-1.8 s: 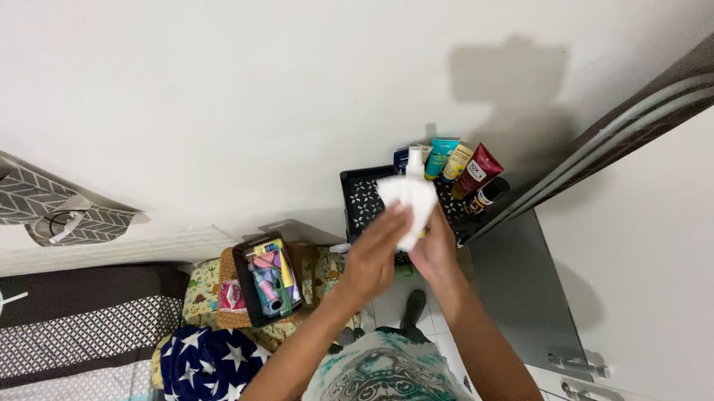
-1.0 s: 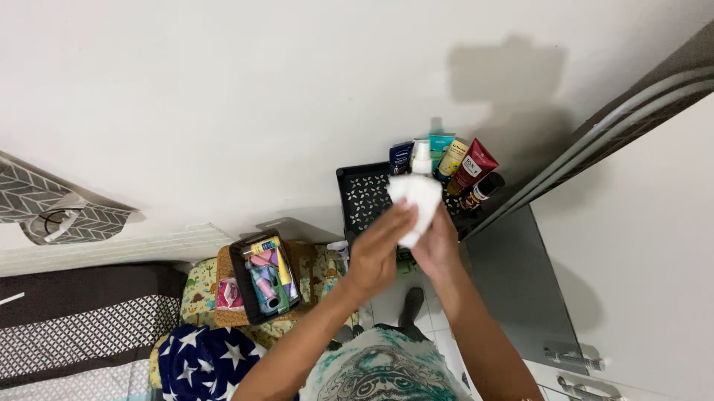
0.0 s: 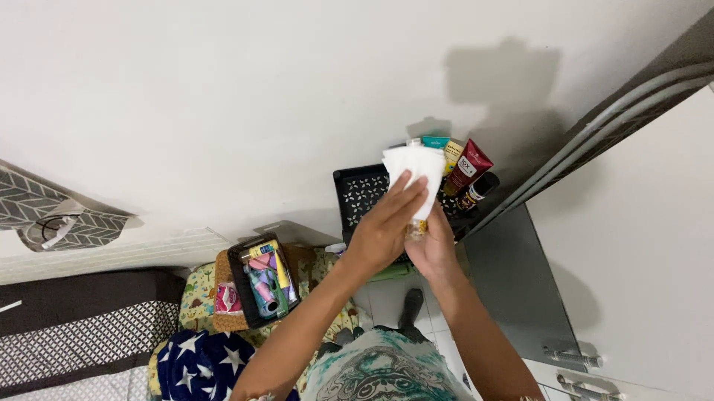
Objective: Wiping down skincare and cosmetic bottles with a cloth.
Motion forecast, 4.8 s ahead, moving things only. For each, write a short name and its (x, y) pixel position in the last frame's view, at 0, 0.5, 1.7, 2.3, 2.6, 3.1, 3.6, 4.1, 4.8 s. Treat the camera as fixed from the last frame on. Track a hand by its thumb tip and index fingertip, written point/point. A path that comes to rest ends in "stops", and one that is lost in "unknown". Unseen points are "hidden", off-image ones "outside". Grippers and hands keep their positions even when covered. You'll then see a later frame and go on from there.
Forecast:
white wiping cloth: (415, 176) (425, 215) (411, 214) (404, 180) (412, 229) (406, 184) (402, 208) (415, 224) (407, 203)
left hand: (414, 215)/(428, 192) (398, 237)/(422, 230) (399, 244)/(419, 229) (399, 219)/(420, 195) (399, 261)/(421, 244) (396, 223)/(418, 197) (379, 239)/(402, 218) (399, 256)/(424, 238) (400, 238)/(421, 217)
right hand: (431, 200)/(412, 189) (429, 200)/(417, 181) (431, 201)/(414, 193) (433, 198)/(416, 185) (439, 196)/(413, 186) (429, 204)/(414, 186) (436, 203)/(417, 191) (433, 211)/(417, 204) (430, 208)/(410, 199)

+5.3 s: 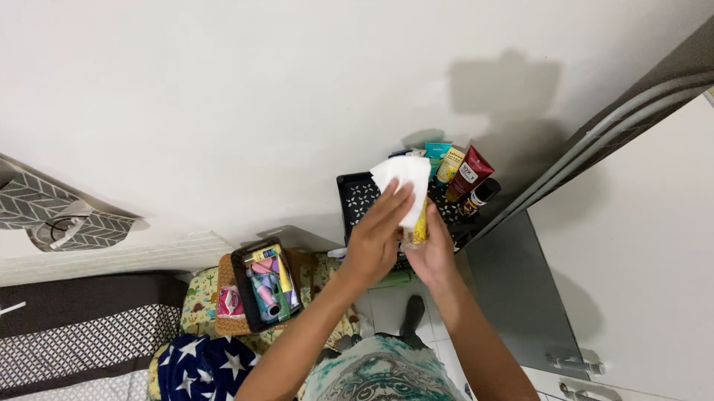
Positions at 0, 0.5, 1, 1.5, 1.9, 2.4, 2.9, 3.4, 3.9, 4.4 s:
white wiping cloth: (404, 184) (415, 241) (408, 199) (407, 195) (416, 232) (409, 182) (419, 225) (418, 234) (409, 190) (408, 224)
left hand: (391, 221)/(411, 194) (397, 266)/(419, 255) (401, 237)/(421, 212) (394, 227)/(414, 206) (404, 263)/(426, 247) (403, 225)/(426, 198) (391, 251)/(417, 236) (409, 252)/(427, 236) (399, 219)/(417, 196) (395, 243)/(408, 235)

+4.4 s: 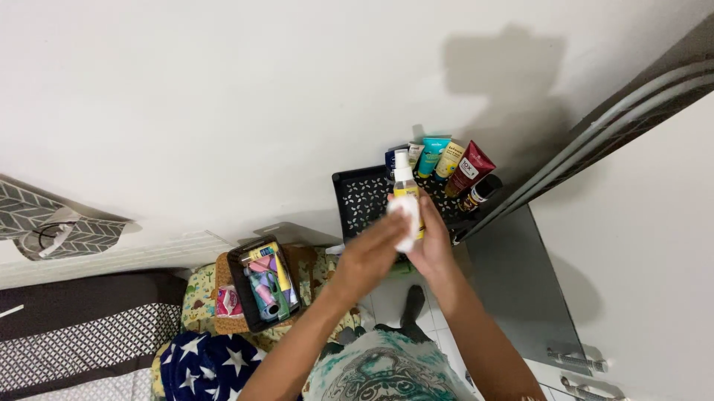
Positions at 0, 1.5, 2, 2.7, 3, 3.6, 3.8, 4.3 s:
white wiping cloth: (405, 219) (410, 226) (394, 194) (405, 190) (417, 236) (415, 222) (416, 244) (409, 206)
left hand: (393, 239)/(406, 231) (406, 255)/(409, 245) (396, 222)/(403, 200) (399, 219)/(415, 193) (400, 260)/(425, 242) (410, 245)/(417, 235) (412, 266)/(420, 256) (404, 227)/(415, 212)

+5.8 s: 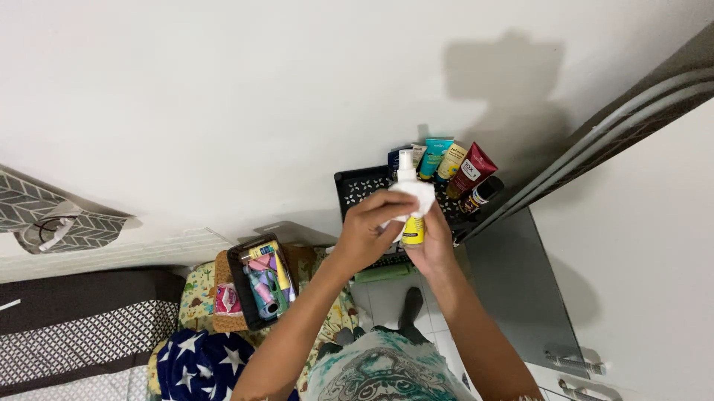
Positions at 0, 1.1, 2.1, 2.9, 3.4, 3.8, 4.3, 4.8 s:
white wiping cloth: (411, 202) (416, 252) (404, 206) (399, 202) (409, 244) (403, 193) (417, 244) (410, 220)
left hand: (402, 220)/(415, 207) (404, 264)/(417, 256) (391, 220)/(402, 209) (390, 217)/(398, 205) (406, 257)/(415, 247) (395, 213)/(408, 198) (404, 260)/(423, 251) (403, 236)/(420, 222)
right hand: (425, 202)/(411, 190) (429, 205)/(414, 189) (425, 201)/(413, 186) (431, 200)/(410, 193) (437, 199)/(413, 193) (429, 202)/(410, 191) (440, 199)/(417, 186) (433, 199)/(416, 189)

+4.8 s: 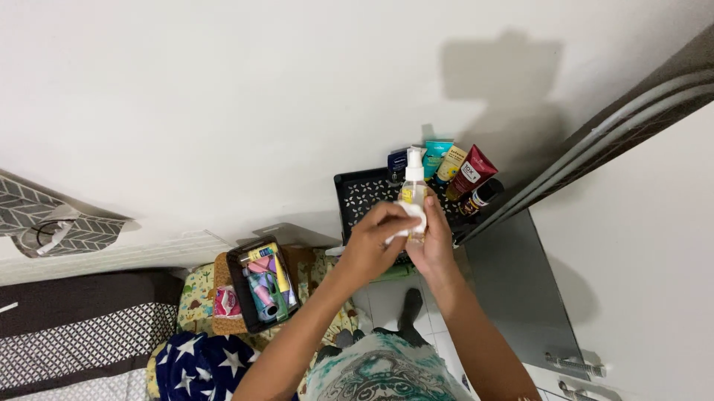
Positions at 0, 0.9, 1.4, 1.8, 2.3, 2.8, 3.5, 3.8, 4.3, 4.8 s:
white wiping cloth: (409, 219) (413, 239) (405, 184) (417, 236) (409, 203) (414, 225) (397, 212) (416, 233) (406, 191) (414, 217)
left hand: (402, 236)/(419, 222) (411, 254)/(426, 242) (397, 213)/(417, 189) (406, 265)/(432, 250) (402, 229)/(428, 213) (401, 248)/(422, 228) (404, 244)/(408, 211) (412, 264)/(427, 239) (406, 227)/(414, 190) (406, 250)/(421, 222)

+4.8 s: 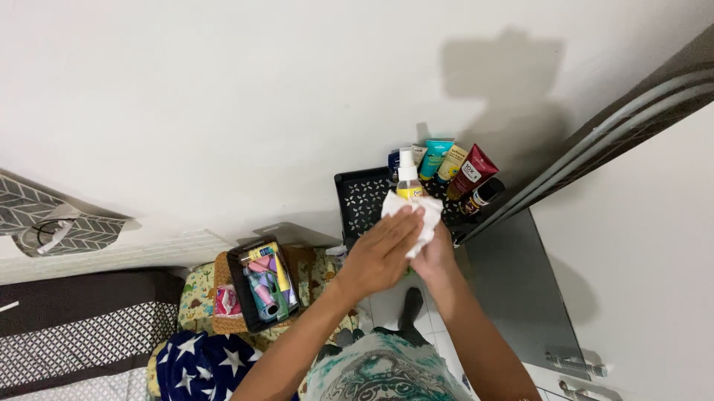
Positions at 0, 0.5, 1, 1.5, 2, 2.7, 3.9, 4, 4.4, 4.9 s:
white wiping cloth: (414, 217) (417, 224) (405, 185) (420, 234) (411, 204) (397, 187) (417, 234) (415, 224) (412, 207) (412, 185)
left hand: (406, 250)/(421, 222) (413, 257)/(424, 228) (403, 218)/(411, 185) (410, 266)/(426, 239) (409, 237)/(417, 206) (397, 222)/(404, 187) (407, 267)/(420, 238) (408, 253)/(417, 226) (406, 238)/(417, 209) (409, 222)/(417, 187)
right hand: (430, 206)/(410, 201) (435, 200)/(410, 200) (429, 202)/(409, 190) (434, 197)/(412, 186) (429, 202)/(410, 192) (423, 205)/(407, 192) (433, 202)/(417, 187) (429, 209)/(416, 190) (427, 207)/(413, 196) (428, 204)/(417, 185)

